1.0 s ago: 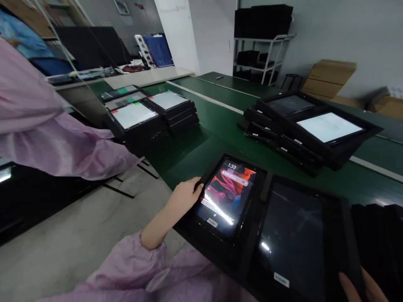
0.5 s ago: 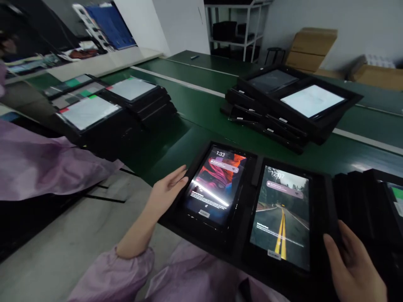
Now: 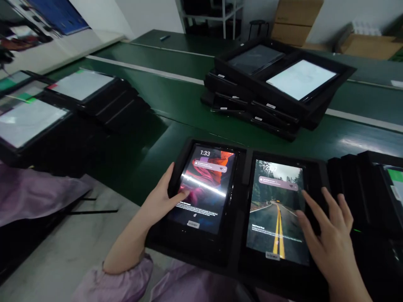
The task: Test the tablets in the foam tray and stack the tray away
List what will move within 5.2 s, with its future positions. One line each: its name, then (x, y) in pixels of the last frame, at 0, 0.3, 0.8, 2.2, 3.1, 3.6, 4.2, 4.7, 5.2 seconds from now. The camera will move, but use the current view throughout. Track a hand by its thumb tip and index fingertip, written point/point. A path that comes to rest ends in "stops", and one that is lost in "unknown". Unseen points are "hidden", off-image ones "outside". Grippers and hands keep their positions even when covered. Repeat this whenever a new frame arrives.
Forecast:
black foam tray: (241, 206) (243, 203) (247, 197) stops
left hand: (188, 186)/(173, 161) (192, 176)/(175, 158) (195, 167)/(183, 154) (190, 168)/(186, 156) (190, 171)/(186, 157) (190, 169)/(184, 156) (191, 167)/(185, 153) stops
right hand: (302, 215)/(302, 196) (322, 211)/(317, 197) (326, 204)/(321, 199) (235, 161)/(241, 163) (282, 198)/(270, 191) (300, 243)/(288, 234) (296, 253)/(283, 248) (298, 244)/(287, 232) (294, 245)/(284, 233)

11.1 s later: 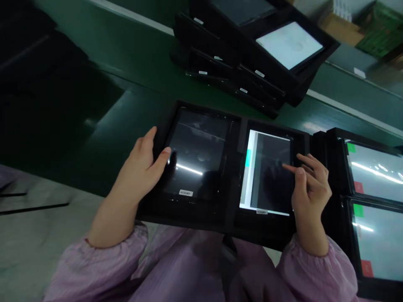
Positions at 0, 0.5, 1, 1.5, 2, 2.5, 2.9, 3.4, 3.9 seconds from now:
right hand: (299, 168)/(283, 164) (290, 155)/(280, 150) (292, 155)/(281, 150) (282, 163)/(267, 161) (262, 173)/(254, 177) (275, 158)/(275, 147) (296, 157)/(281, 147) (279, 160)/(268, 156) (284, 159)/(298, 150)

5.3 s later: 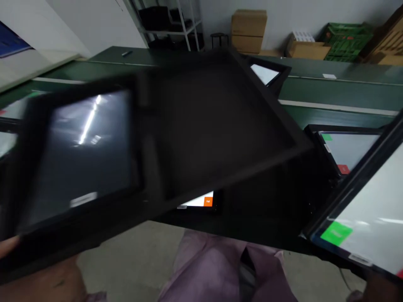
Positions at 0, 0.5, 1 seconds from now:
black tablet: hidden (257, 173) (252, 180)

